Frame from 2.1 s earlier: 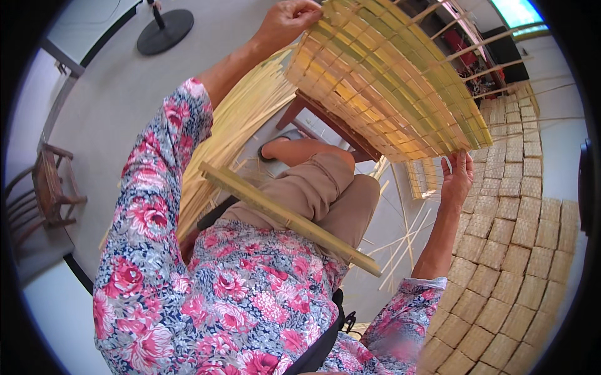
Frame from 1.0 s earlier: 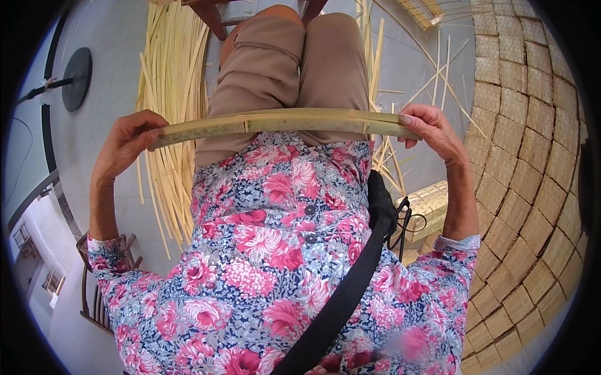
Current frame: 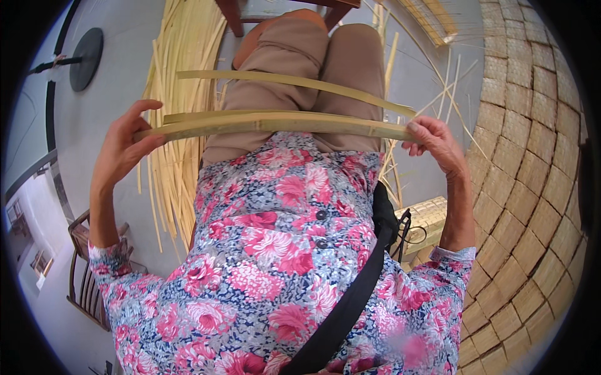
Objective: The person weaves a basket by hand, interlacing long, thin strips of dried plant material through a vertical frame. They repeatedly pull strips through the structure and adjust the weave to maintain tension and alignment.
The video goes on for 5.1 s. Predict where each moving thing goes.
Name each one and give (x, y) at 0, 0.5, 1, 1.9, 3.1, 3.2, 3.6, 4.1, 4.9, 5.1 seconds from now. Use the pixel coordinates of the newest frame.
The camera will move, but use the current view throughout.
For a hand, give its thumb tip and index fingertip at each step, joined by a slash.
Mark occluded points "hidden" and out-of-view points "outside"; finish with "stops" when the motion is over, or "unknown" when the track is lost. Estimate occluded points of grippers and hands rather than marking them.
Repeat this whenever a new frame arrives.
green bamboo strip: (282, 125) (296, 128) (293, 139) outside hidden hidden hidden hidden hidden hidden
pale tan bamboo strip: hidden (295, 117) (272, 123) (287, 127) stops
left hand: (162, 138)/(160, 106) (163, 137)/(165, 132) (149, 143)/(150, 125) unknown
right hand: (412, 123)/(406, 133) (432, 131)/(424, 126) (447, 137)/(439, 133) (461, 96)/(455, 90) unknown

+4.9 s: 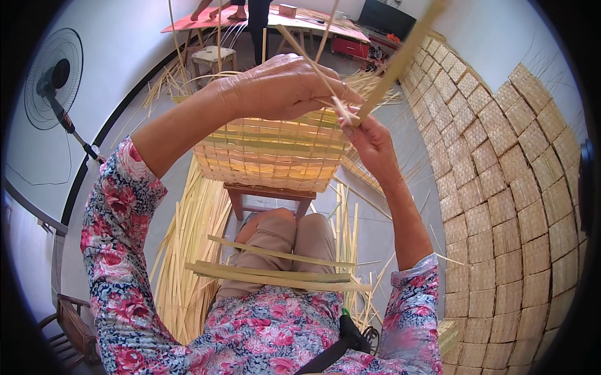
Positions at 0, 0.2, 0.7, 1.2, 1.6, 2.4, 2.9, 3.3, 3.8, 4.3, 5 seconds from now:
partly woven bamboo basket: (272, 150) (266, 157) (250, 158) (251, 160) (237, 150) (232, 131) (237, 134) (253, 133) (273, 132) (265, 143) (278, 152)
green bamboo strip: (399, 61) (400, 62) (271, 59) (219, 63) (234, 88) (261, 79) (249, 87) (277, 88) (282, 94) (258, 96) (252, 97)
left hand: (332, 104)/(353, 103) (311, 128)/(342, 123) (303, 133)/(333, 123) (293, 140)/(324, 132) (299, 134)/(322, 132) (167, 73)/(171, 71) (158, 75)/(156, 69) (247, 80)/(251, 75) (241, 87)/(243, 80) (328, 109)/(326, 107) (333, 106)/(330, 106)
right hand: (348, 127)/(343, 123) (348, 125)/(341, 117) (346, 117)/(330, 89) (349, 113)/(341, 105) (361, 120)/(354, 117) (370, 115)/(368, 117) (374, 114)/(370, 112) (372, 109)/(363, 101) (362, 113)/(353, 104) (340, 126)/(328, 116) (341, 134)/(330, 124)

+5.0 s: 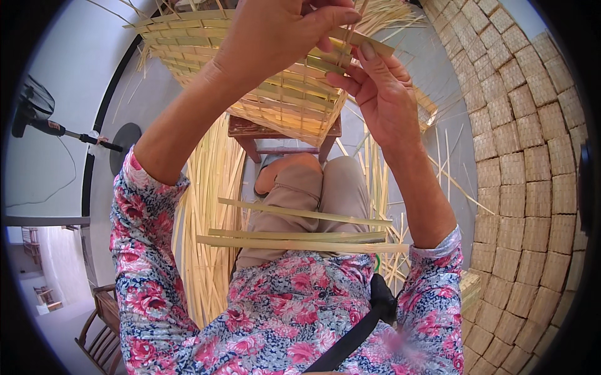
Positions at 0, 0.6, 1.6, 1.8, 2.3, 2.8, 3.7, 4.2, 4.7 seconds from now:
partly woven bamboo basket: (272, 84) (278, 93) (283, 102) (284, 107) (254, 61) (221, 66) (220, 61) (230, 62) (266, 64)
green bamboo strip: (225, 16) (224, 19) (209, 21) (211, 21) (236, 17) (224, 24) (236, 21) (251, 17) (277, 11)
left hand: (356, 8)/(350, 10) (349, 46)/(344, 46) (358, 69)/(348, 65) (340, 63)/(334, 58) (338, 79)/(344, 43) (334, 64)/(303, 7) (296, 76)/(281, 58) (272, 76)/(262, 63) (247, 99)/(243, 88)
right hand: (372, 50)/(353, 37) (380, 41)/(341, 33) (330, 70)/(321, 47) (323, 69)/(316, 51) (330, 60)/(321, 39) (332, 44)/(320, 55) (330, 38)/(316, 52) (324, 36)/(338, 54) (336, 71)/(338, 69)

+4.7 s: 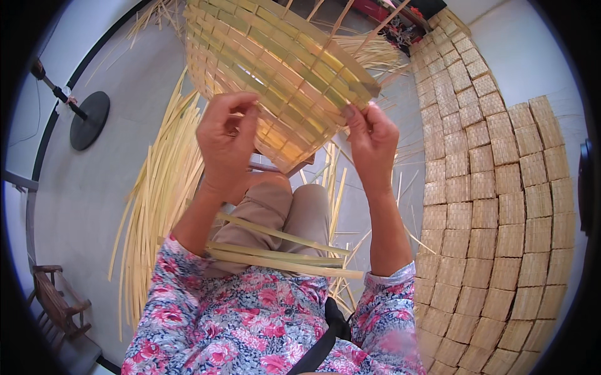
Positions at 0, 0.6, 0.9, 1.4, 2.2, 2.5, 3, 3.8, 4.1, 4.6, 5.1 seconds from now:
partly woven bamboo basket: (282, 80) (281, 74) (262, 120) (244, 134) (249, 117) (241, 125) (251, 119) (286, 103) (275, 103) (247, 127) (230, 152)
green bamboo strip: (315, 33) (296, 21) hidden hidden (303, 55) (314, 61) (334, 59) (327, 45) (319, 47) (293, 83) hidden
left hand: (253, 109)/(254, 97) (200, 68)/(206, 67) (203, 97)/(206, 90) (173, 62)/(196, 59) (185, 66)/(225, 56) (223, 83)/(216, 67) (225, 68)/(214, 65) (225, 80)/(246, 78) (240, 88)/(239, 86) (259, 131)/(263, 108) (253, 119)/(263, 101)
right hand: (346, 110)/(346, 108) (381, 125)/(380, 120) (227, 45)/(227, 41) (237, 42)/(240, 41) (225, 66)/(232, 72) (226, 66)/(227, 75) (243, 71)/(221, 55) (226, 92)/(265, 30) (241, 100)/(263, 43) (285, 134)/(285, 67) (306, 135)/(278, 75)

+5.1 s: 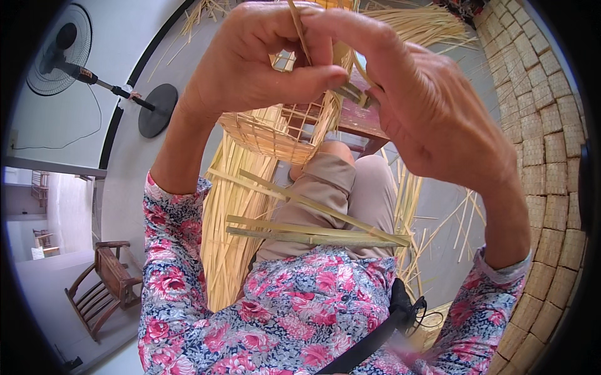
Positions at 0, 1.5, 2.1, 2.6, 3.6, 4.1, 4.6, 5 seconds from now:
partly woven bamboo basket: (286, 112) (302, 66) (297, 28) (312, 40) (319, 47) (346, 48) (360, 54) (359, 62)
green bamboo strip: hidden hidden outside outside outside outside outside (362, 3)
left hand: (314, 77)/(322, 55) (338, 15)/outside (272, 48)/(264, 26) (212, 37)/(225, 27) (196, 12)/(198, 9) (274, 10)/outside (293, 10)/outside (349, 42)/(357, 29)
right hand: (378, 92)/(329, 16) (333, 47)/outside (320, 103)/(321, 60) (456, 57)/(476, 43) (492, 72)/(489, 70) (496, 62)/(486, 49) (496, 62)/(489, 57) (480, 60)/(475, 54)

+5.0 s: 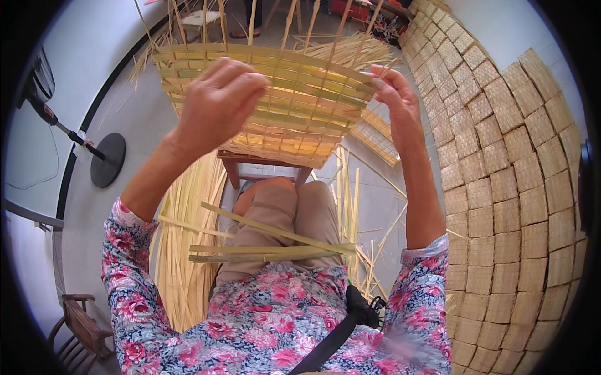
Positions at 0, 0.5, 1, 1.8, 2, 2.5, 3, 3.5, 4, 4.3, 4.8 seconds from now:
partly woven bamboo basket: (272, 105) (275, 105) (262, 105) (262, 111) (267, 112) (262, 113) (259, 106) (271, 107) stops
green bamboo strip: (272, 53) (284, 58) (263, 50) (278, 54) (283, 57) (289, 58) (294, 59) (301, 60) (304, 60) (315, 62) (319, 64)
left hand: (260, 92)/(264, 82) (269, 66)/outside (200, 258)/(223, 97) (217, 235)/(227, 135) (201, 209)/(220, 126) (158, 228)/(161, 180) (114, 154)/(107, 115) (303, 52)/(314, 38) (308, 41)/(306, 36) (330, 41)/(324, 41) (344, 41)/(338, 44)
right hand: (376, 78)/(372, 74) (347, 67)/(340, 65) (357, 69)/(350, 65) (361, 66)/(354, 61) (362, 69)/(357, 64) (362, 67)/(355, 62) (360, 66)/(353, 61) (354, 67)/(349, 66) stops

